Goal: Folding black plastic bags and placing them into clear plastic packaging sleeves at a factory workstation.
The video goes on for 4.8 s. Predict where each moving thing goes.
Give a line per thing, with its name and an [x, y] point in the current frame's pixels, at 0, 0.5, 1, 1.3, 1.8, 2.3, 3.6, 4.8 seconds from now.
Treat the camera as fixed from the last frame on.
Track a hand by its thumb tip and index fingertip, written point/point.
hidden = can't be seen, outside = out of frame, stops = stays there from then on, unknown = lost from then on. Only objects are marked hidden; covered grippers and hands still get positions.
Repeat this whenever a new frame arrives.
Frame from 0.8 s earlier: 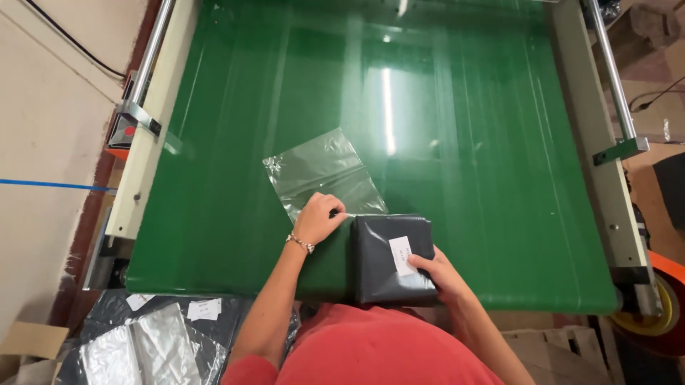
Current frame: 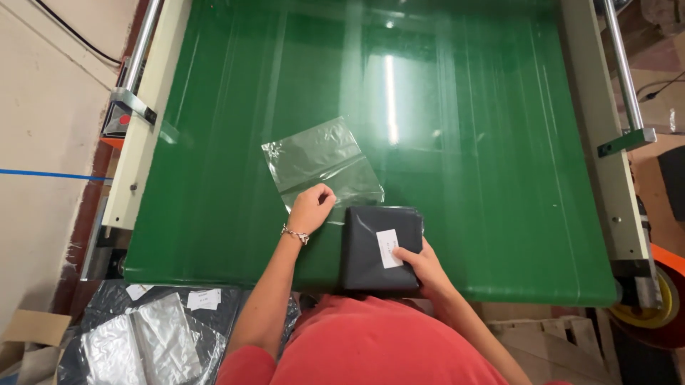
folded black bag stack with white label: [383, 249] [352, 247] [348, 249] [344, 248] [345, 249] [344, 227] [266, 193] [369, 273]
clear plastic sleeve: [321, 168] [323, 170] [323, 179] [320, 181] [319, 176] [321, 169] [273, 197] [377, 274]
left hand: [335, 199]/[334, 201] [350, 200]/[344, 202] [364, 193]/[362, 189] [360, 193]/[351, 187] [361, 189]/[358, 192] [330, 202]/[329, 206] [321, 230]/[324, 224] [341, 270]/[352, 268]
right hand: [385, 252]/[394, 241] [358, 246]/[372, 224] [350, 237]/[363, 204] [352, 234]/[359, 199] [351, 231]/[356, 200] [353, 217]/[363, 196] [308, 190]/[309, 187] outside/[422, 313]

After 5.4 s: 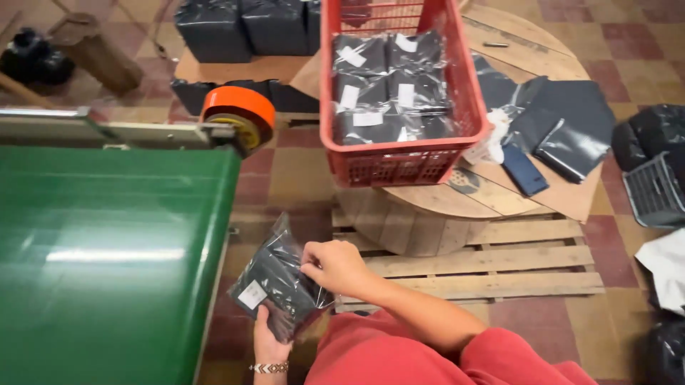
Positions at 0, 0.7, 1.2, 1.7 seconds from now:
folded black bag stack with white label: [280, 287] [406, 36] [390, 78] [395, 86]
clear plastic sleeve: [280, 280] [408, 29] [389, 76] [392, 84]
left hand: [263, 305]/[274, 297] [293, 293]/[308, 279] [280, 323]/[292, 310] [268, 309]/[283, 298]
right hand: [305, 267]/[310, 267] [432, 14]/[434, 23] [394, 77]/[396, 77] [373, 85]/[377, 73]

